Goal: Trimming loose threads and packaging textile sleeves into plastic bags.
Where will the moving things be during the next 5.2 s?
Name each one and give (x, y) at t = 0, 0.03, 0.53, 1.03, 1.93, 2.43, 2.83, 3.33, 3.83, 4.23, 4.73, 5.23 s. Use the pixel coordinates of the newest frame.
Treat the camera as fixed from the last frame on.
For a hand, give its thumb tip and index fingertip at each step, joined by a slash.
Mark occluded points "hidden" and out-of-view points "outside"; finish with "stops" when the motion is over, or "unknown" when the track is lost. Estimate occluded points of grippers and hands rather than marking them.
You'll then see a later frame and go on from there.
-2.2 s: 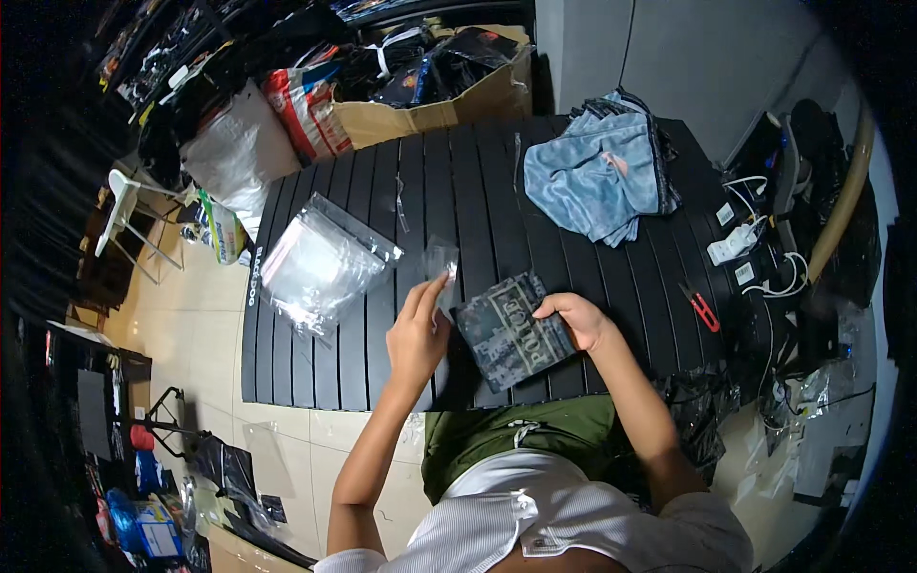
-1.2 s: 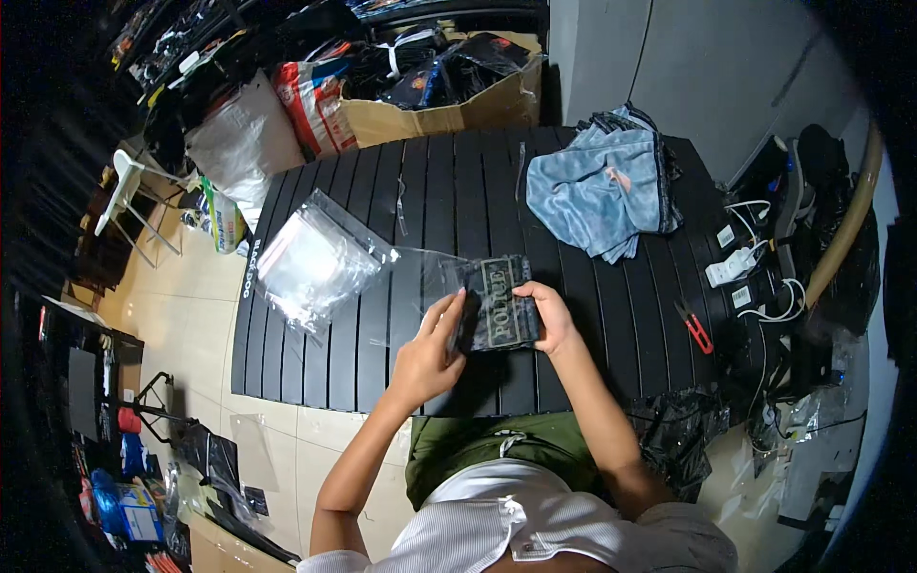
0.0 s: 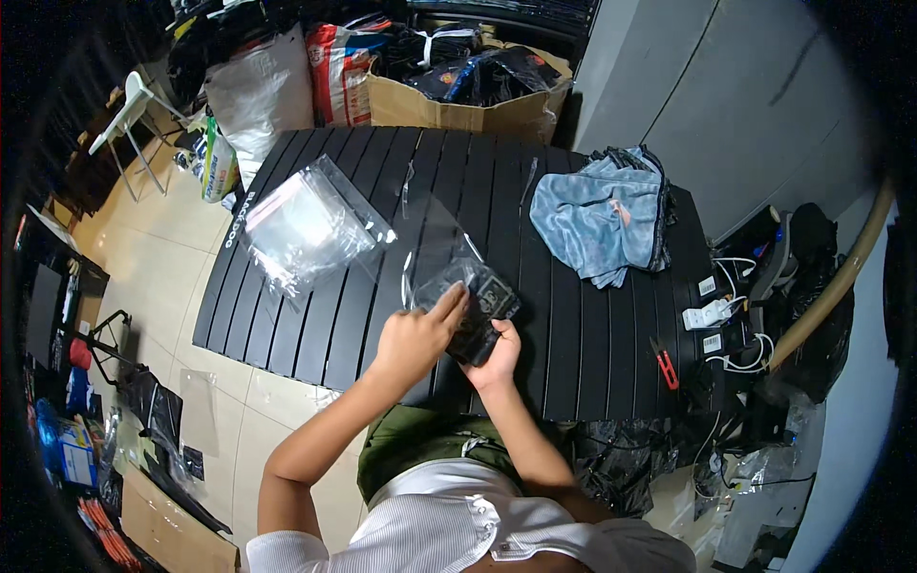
folded dark camouflage sleeve with lettering: (476, 308) (476, 308) (470, 296) (479, 289) (472, 303) (486, 308) (475, 320) (496, 339) (494, 354) stops
clear plastic bag: (441, 258) (439, 255) (447, 272) (474, 277) (472, 300) (486, 308) (476, 324) (499, 332) (497, 345) (489, 351) stops
left hand: (435, 329)/(461, 294) (434, 327)/(459, 292) (450, 334)/(473, 305) (473, 358)/(469, 315) (401, 282)/(441, 277) (451, 307)/(451, 294) (425, 297)/(451, 295) (367, 302)/(361, 278) (490, 325)/(479, 315) (467, 298)/(459, 296) (466, 305)/(467, 303) (458, 306)/(461, 304)
right hand: (497, 320)/(473, 297) (497, 320)/(473, 297) (484, 310)/(472, 299) (466, 336)/(467, 314) (471, 331)/(472, 300) (485, 323)/(472, 303) (539, 355)/(565, 308) (569, 316)/(586, 296) (516, 323)/(526, 319) (488, 307)/(490, 296) (484, 303)/(488, 301) (497, 307)/(498, 293)

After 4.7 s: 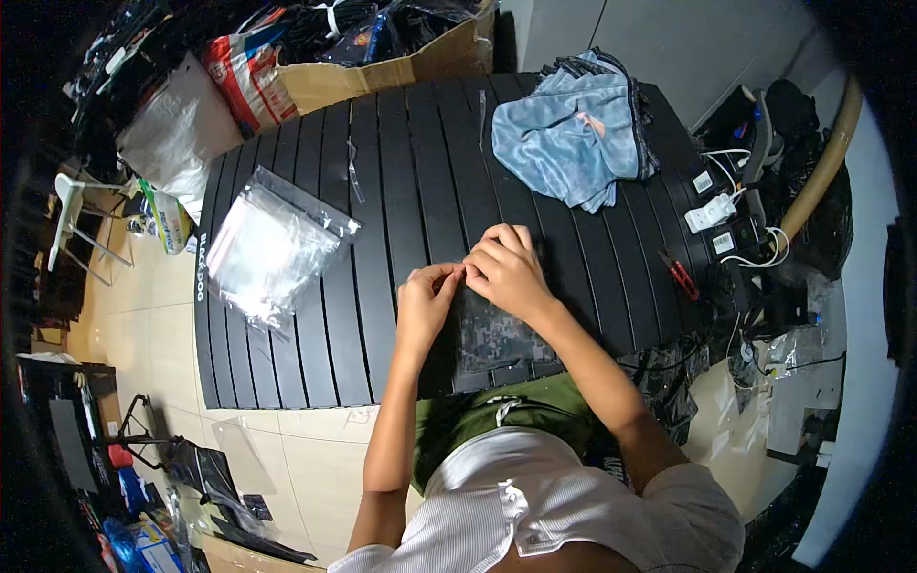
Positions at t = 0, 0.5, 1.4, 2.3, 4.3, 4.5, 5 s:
folded dark camouflage sleeve with lettering: (502, 328) (501, 328) (498, 320) (470, 336) (492, 295) stops
clear plastic bag: (502, 321) (501, 321) (498, 315) (468, 331) (492, 291) stops
thin clear adhesive backing strip: hidden (469, 265) (560, 233) hidden hidden hidden hidden
left hand: (455, 273)/(456, 269) (448, 277)/(450, 272) (434, 283)/(430, 279) (258, 404)/(258, 394) (424, 255)/(429, 256) (426, 255)/(428, 257) (427, 269)/(429, 265)
right hand: (474, 266)/(477, 262) (489, 267)/(486, 252) (605, 207)/(604, 208) (387, 409)/(364, 401) (520, 235)/(518, 235) (519, 233)/(516, 229) (529, 247)/(524, 242)

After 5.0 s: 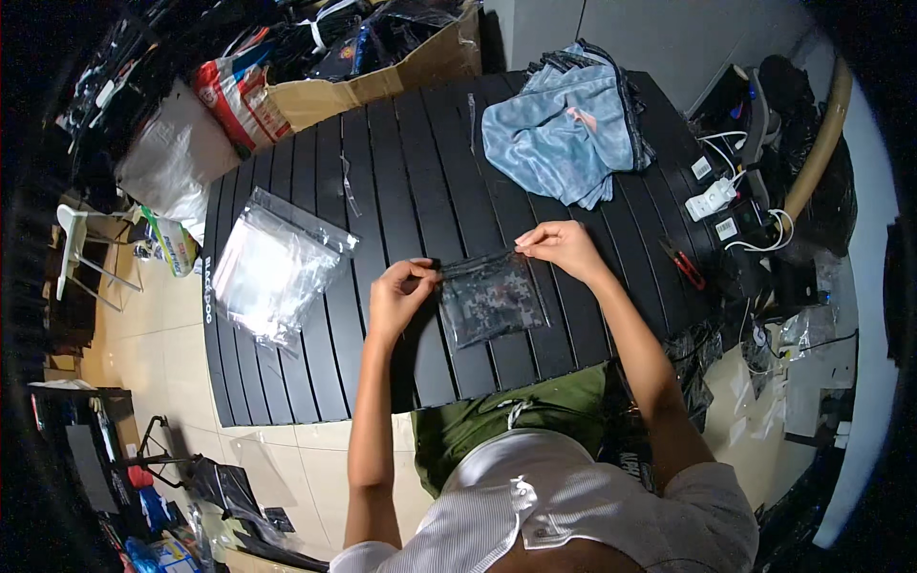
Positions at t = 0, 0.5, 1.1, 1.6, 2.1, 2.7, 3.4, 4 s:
folded dark camouflage sleeve with lettering: (491, 301) (488, 302) (491, 305) (498, 313) (733, 357) (722, 408) hidden hidden
clear plastic bag: (491, 298) (488, 301) (491, 305) (498, 313) (734, 358) (723, 408) hidden hidden
left hand: (428, 278)/(429, 273) (426, 287)/(425, 283) (480, 288)/(474, 251) (483, 294)/(466, 272) (714, 361)/(719, 337) (738, 354)/(738, 343) (554, 256)/(555, 240) (540, 314)/(543, 295)
right hand: (528, 248)/(523, 244) (530, 265)/(526, 255) (497, 312)/(488, 262) (528, 304)/(537, 249) (710, 360)/(729, 351) (706, 405)/(714, 408) (711, 323)/(730, 316) (649, 286)/(675, 271)

